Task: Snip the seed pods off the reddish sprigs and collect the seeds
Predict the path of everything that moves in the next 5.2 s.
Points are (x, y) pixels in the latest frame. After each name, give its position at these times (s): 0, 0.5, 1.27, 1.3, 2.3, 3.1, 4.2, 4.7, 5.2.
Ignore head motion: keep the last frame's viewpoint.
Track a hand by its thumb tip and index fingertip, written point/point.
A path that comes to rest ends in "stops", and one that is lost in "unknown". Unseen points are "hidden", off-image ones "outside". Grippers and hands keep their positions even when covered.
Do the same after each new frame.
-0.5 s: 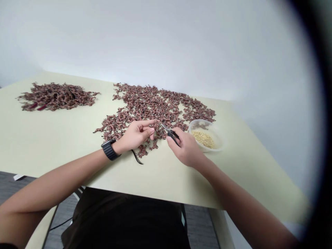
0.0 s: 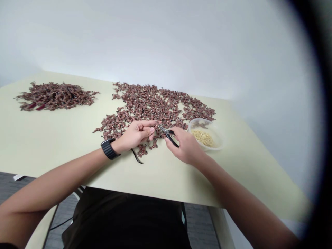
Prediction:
left hand: (156, 129)/(160, 123) (155, 131)/(161, 123) (155, 129)/(160, 127) (156, 129)/(160, 127) (155, 128)/(160, 124) (158, 130)/(161, 122) (155, 130)/(153, 130) (152, 138)/(154, 131) (153, 135)/(153, 131)
right hand: (168, 139)/(168, 135) (169, 136)/(168, 145) (167, 139)/(169, 137) (167, 139)/(169, 137) (167, 139)/(169, 136) (165, 138)/(168, 142) (166, 141)/(166, 135) (166, 141)/(166, 136) (170, 136)/(166, 147)

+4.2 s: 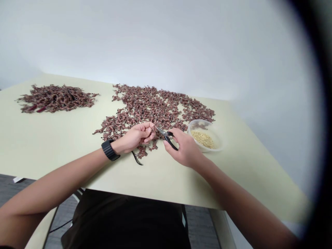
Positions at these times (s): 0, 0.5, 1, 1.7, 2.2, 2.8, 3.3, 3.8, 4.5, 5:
left hand: (155, 131)/(153, 132) (152, 140)/(154, 133) (152, 136)/(153, 132) (154, 140)/(155, 137) (156, 132)/(154, 133) (156, 137)/(156, 134) (157, 141)/(157, 138) (157, 128)/(158, 132) (158, 132)/(159, 122) (154, 130)/(159, 118)
right hand: (166, 143)/(166, 136) (166, 142)/(166, 137) (170, 137)/(166, 149) (166, 143)/(167, 134) (165, 140)/(165, 148) (166, 143)/(168, 138) (166, 142)/(166, 136) (167, 141)/(168, 134) (163, 141)/(163, 143) (164, 140)/(164, 145)

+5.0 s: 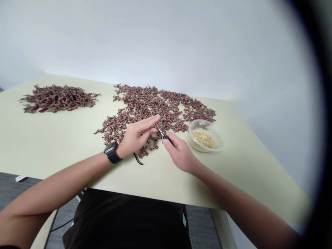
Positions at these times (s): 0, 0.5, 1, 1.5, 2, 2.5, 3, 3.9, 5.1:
left hand: (155, 131)/(160, 118) (156, 128)/(163, 126) (154, 131)/(163, 125) (158, 135)/(160, 129) (158, 132)/(159, 128) (153, 131)/(157, 122) (151, 132)/(158, 127) (152, 136)/(163, 131) (156, 129)/(156, 125)

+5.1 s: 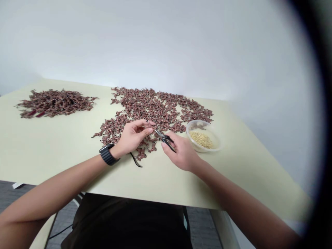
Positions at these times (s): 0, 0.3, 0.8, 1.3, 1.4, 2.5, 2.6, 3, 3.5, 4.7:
left hand: (154, 130)/(154, 127) (153, 130)/(154, 126) (147, 121)/(151, 128) (154, 128)/(151, 134) (154, 128)/(151, 134) (155, 136)/(153, 131) (155, 136)/(153, 131) (156, 133)/(156, 132) (153, 134)/(156, 129) (156, 133)/(156, 132)
right hand: (163, 145)/(166, 144) (163, 145)/(166, 144) (164, 145)/(165, 139) (166, 143)/(167, 137) (166, 143)/(167, 137) (163, 143)/(166, 146) (163, 143)/(166, 146) (163, 143)/(165, 145) (164, 140)/(166, 149) (164, 142)/(166, 145)

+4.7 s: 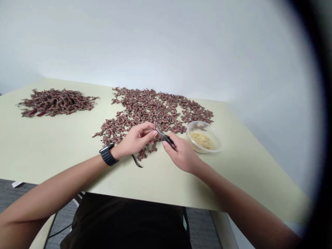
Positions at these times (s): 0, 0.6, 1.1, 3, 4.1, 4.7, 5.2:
black-handled pliers: (165, 137) (167, 137) (165, 137) (162, 145) (168, 147) stops
right hand: (164, 143)/(167, 145) (166, 141)/(169, 144) (165, 143)/(165, 141) (162, 150)/(164, 144) (192, 134)/(193, 140) (192, 136)/(193, 140) (196, 128)/(195, 132)

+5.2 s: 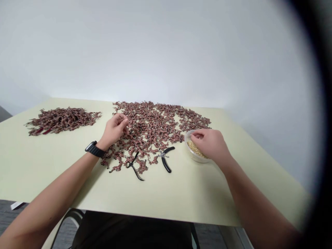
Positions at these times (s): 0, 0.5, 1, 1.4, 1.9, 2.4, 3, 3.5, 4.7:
small reddish sprig: (128, 126) (161, 147) (159, 146) (160, 152) stops
left hand: (129, 120)/(129, 121) (159, 147)/(160, 148) (161, 148)/(158, 148) (161, 155)/(158, 155) (161, 156)/(158, 157) (160, 157)/(157, 158) (159, 157)/(156, 159) (160, 156)/(155, 159) (163, 159)/(158, 161)
right hand: (194, 137)/(194, 140) (170, 148)/(170, 151) (167, 149)/(167, 150) (164, 152)/(164, 155) (164, 153)/(164, 156) (164, 154)/(164, 157) (161, 153)/(163, 156) (161, 152)/(162, 155) (161, 154)/(163, 147)

